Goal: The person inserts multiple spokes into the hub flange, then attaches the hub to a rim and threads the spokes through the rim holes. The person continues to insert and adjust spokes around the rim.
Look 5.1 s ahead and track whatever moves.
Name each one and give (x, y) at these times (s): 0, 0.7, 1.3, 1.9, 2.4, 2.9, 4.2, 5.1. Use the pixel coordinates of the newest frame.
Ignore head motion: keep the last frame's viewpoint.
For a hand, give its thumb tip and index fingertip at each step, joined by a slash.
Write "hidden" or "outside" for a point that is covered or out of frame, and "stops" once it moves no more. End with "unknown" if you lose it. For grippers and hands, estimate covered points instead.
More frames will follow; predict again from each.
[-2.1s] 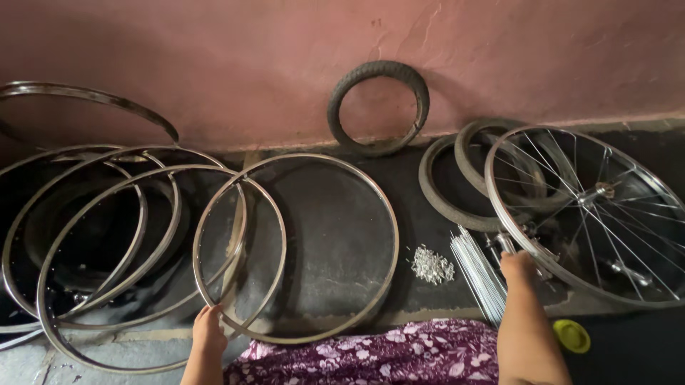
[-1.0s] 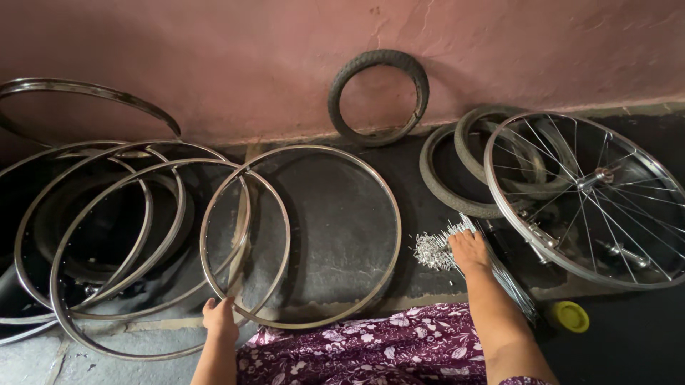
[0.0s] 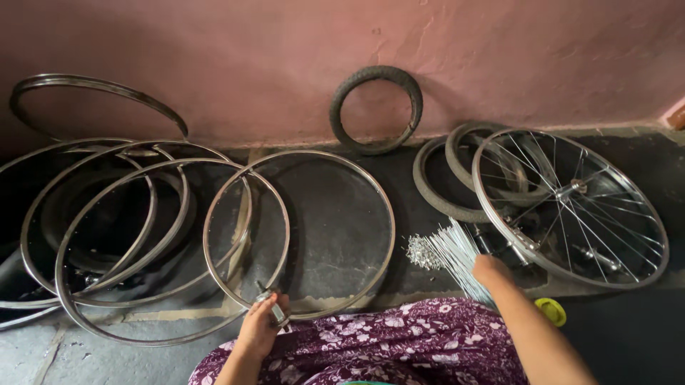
silver wheel hub: (274, 307) (283, 291) (311, 276) (352, 260) (359, 267) (358, 267) (365, 256) (351, 266)
thin steel spoke: hidden hidden (474, 267) (454, 349) (445, 354) hidden (323, 234) (238, 235)
thin steel spoke: hidden hidden hidden hidden hidden hidden (495, 235) (443, 324)
left hand: (274, 291)/(278, 288) (285, 275)/(287, 272) (324, 281)/(320, 262) (369, 265)/(356, 249) (365, 269)/(363, 255) (374, 272)/(357, 254) (370, 263)/(373, 241) (360, 264)/(353, 251)
right hand: (476, 265)/(476, 262) (490, 247)/(488, 252) (472, 248)/(464, 239) (480, 384)/(482, 369) (450, 375)/(457, 362) (420, 253)/(418, 230) (497, 253)/(497, 244) outside/(499, 382)

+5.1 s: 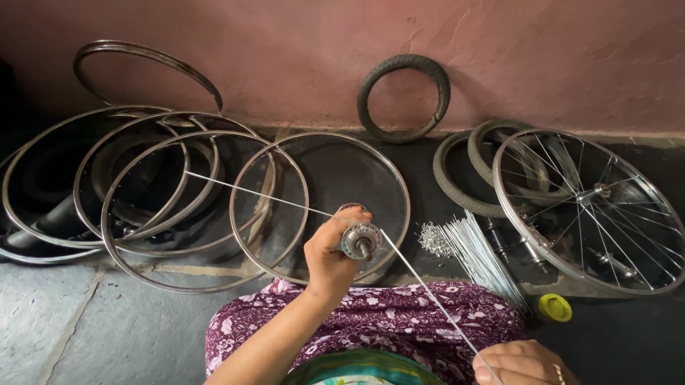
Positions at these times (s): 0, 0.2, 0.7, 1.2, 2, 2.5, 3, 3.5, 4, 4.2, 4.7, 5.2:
silver wheel hub: (360, 238) (360, 239) (371, 239) (356, 223) (365, 231) (365, 229) (359, 241) (364, 243) (372, 242) (360, 232) (346, 221) (335, 228)
thin steel spoke: (260, 195) (261, 193) (259, 270) (277, 221) (270, 226) (265, 230) (235, 270) (246, 270) (267, 268) (258, 251) (282, 227) hidden
thin steel spoke: (441, 307) (433, 307) (417, 293) hidden hidden (350, 193) (302, 194) (304, 192) (310, 202) (312, 206) hidden hidden
thin steel spoke: hidden hidden hidden hidden hidden (517, 237) (438, 302) (436, 302) (394, 242) hidden hidden hidden
left hand: (368, 238)/(363, 224) (373, 233)/(366, 224) (375, 242)/(372, 217) (369, 232)/(362, 220) (367, 228)/(369, 221) (380, 242)/(376, 217) (366, 241)/(364, 223) (369, 237)/(369, 217) (377, 245)/(376, 220) (372, 242)/(369, 222) (362, 231)/(354, 222) (331, 216)/(338, 221)
right hand: (483, 375)/(486, 366) (471, 371)/(474, 363) (415, 306)/(415, 298) (469, 231)/(470, 222) (503, 268)/(508, 267) (514, 262)/(506, 251) (479, 357)/(494, 350) (468, 344)/(477, 343) (406, 250)/(407, 223) (448, 233)/(448, 213) (492, 277)/(501, 276) (501, 276)/(505, 275)

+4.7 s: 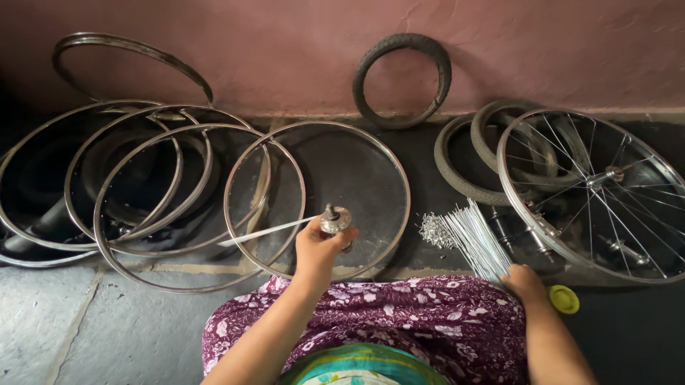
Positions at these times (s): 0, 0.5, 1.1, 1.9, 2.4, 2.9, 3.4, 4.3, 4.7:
silver wheel hub: (336, 222) (326, 229) (339, 231) (327, 249) (329, 248) (333, 248) (354, 251) (346, 227) (338, 223)
thin steel spoke: (269, 231) hidden hidden (238, 225) (243, 282) (246, 279) (261, 296) (291, 230) (275, 242)
thin steel spoke: hidden hidden hidden (245, 219) (237, 219) (238, 217) (254, 229) hidden hidden
thin steel spoke: hidden hidden hidden (291, 175) (294, 176) (299, 177) (306, 188) hidden hidden
thin steel spoke: hidden hidden hidden (452, 289) (423, 323) (414, 313) (371, 255) hidden hidden
left hand: (353, 232)/(346, 223) (322, 217)/(329, 221) (343, 235)/(348, 217) (343, 243)/(329, 211) (348, 240)/(332, 208) (348, 239)/(335, 207) (357, 257)/(351, 215) (361, 236)/(354, 232) (351, 229)/(349, 210)
right hand: (494, 271)/(504, 270) (504, 271)/(508, 269) (519, 267)/(520, 263) outside/(515, 368) outside outside (378, 291)/(379, 262) (499, 271)/(503, 269) (513, 263)/(515, 262)

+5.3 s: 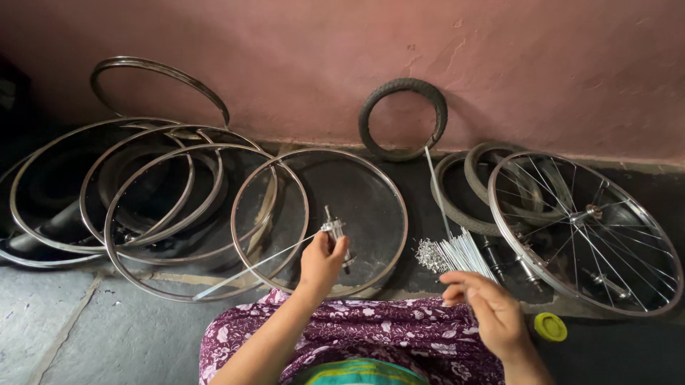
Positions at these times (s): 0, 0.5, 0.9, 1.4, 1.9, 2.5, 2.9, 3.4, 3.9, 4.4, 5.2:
silver wheel hub: (337, 238) (342, 249) (363, 240) (354, 248) (352, 249) (353, 253) (357, 259) (362, 269) (360, 256) (361, 261) (359, 264)
thin steel spoke: (257, 265) (259, 254) (262, 243) (243, 279) (244, 279) (266, 268) (270, 271) (267, 278) (266, 282) stops
thin steel spoke: hidden hidden (313, 206) (233, 227) (232, 225) (292, 227) (307, 218) (354, 213) (344, 214) (316, 217) (316, 217)
thin steel spoke: hidden hidden (288, 186) (264, 227) (264, 228) (270, 204) (301, 193) (359, 203) (442, 197) (440, 201) (426, 179)
thin steel spoke: hidden hidden hidden (290, 219) (290, 219) (314, 218) hidden hidden hidden hidden hidden
thin steel spoke: (447, 230) (464, 279) (445, 294) (429, 310) (421, 312) (421, 312) hidden hidden hidden hidden hidden
left hand: (343, 238)/(336, 244) (344, 244)/(351, 234) (372, 254)/(377, 227) (362, 250)/(361, 228) (362, 249)/(361, 229) (369, 264)/(367, 233) (373, 273)/(376, 247) (377, 293)/(384, 273) (372, 274)/(378, 248) stops
right hand: (471, 290)/(451, 278) (473, 305)/(469, 284) (487, 363)/(488, 344) (478, 365)/(481, 361) (467, 371)/(473, 367) (478, 376)/(478, 368) (462, 269)/(456, 258) (385, 258)/(373, 242) (414, 239)/(413, 229) (428, 235)/(428, 224) (417, 246)/(416, 235)

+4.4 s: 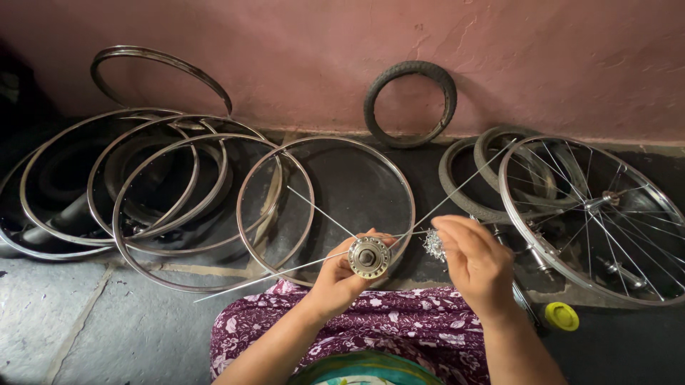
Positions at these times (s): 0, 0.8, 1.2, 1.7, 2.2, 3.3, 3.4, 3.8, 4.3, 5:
silver wheel hub: (369, 257) (368, 260) (371, 257) (354, 238) (358, 247) (348, 239) stops
thin steel spoke: (272, 277) (268, 281) (269, 290) (256, 288) (281, 288) (265, 311) stops
thin steel spoke: (322, 212) (322, 212) (319, 218) (289, 209) (315, 205) (268, 235) (270, 231) stops
thin steel spoke: (452, 194) (437, 171) (418, 179) (389, 138) (398, 173) (264, 197) (262, 206) (263, 203) stops
thin steel spoke: hidden hidden hidden hidden hidden (476, 223) (455, 222) (465, 236) (460, 249) (462, 257)
thin steel spoke: hidden hidden hidden hidden hidden (544, 170) (529, 181) (533, 244) (527, 255) (529, 259)
left hand: (383, 273)/(389, 244) (381, 274)/(388, 243) (382, 271)/(387, 236) (368, 249)/(367, 213) (379, 259)/(376, 234) (365, 242)/(353, 209) (366, 242)/(355, 212) (368, 243)/(357, 214) (370, 243)/(362, 223) (369, 243)/(362, 223)
right hand: (440, 231)/(440, 219) (427, 241)/(426, 230) (390, 271)/(389, 254) (400, 277)/(397, 279) (376, 265)/(377, 256) (563, 221)/(557, 209) (528, 230)/(527, 218) (481, 241)/(491, 225) (477, 257)/(481, 233) (483, 276)/(477, 243)

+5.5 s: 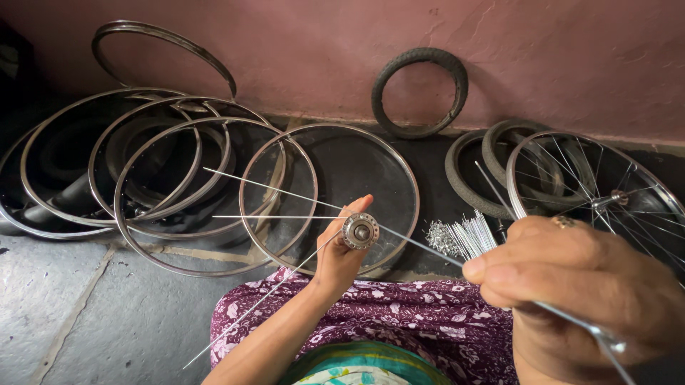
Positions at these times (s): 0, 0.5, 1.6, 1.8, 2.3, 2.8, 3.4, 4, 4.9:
silver wheel hub: (361, 231) (364, 232) (358, 229) (362, 229) (366, 234) (367, 234) (369, 239) (360, 208) (366, 207)
thin steel spoke: (262, 299) (263, 301) (260, 284) (260, 283) (258, 290) (259, 290) (261, 284) (256, 273) (271, 278)
thin steel spoke: (278, 217) (281, 214) (290, 209) (289, 200) (282, 204) (282, 204) (282, 207) (276, 196) (278, 201)
thin steel spoke: (274, 188) (273, 187) (292, 181) (289, 177) (285, 174) (286, 176) (287, 181) (277, 170) (276, 169)
thin steel spoke: (482, 274) (469, 281) hidden hidden hidden hidden hidden hidden hidden
thin steel spoke: (554, 273) (537, 268) (523, 261) (522, 260) (537, 253) (537, 261) (370, 207) hidden hidden
left hand: (374, 237)/(370, 212) (372, 239)/(370, 202) (380, 238)/(371, 200) (380, 237)/(374, 199) (372, 242)/(378, 203) (376, 241)/(378, 205) (381, 246)/(380, 232) (371, 225)/(364, 177) (382, 226)/(366, 174)
right hand: (497, 301)/(484, 264) (467, 310)/(459, 270) (569, 266)/(566, 254) (620, 293)/(614, 320) (547, 258)/(563, 247) (545, 276)/(557, 263) (363, 216)/(345, 177) (470, 255)/(476, 249) (508, 254)/(506, 255)

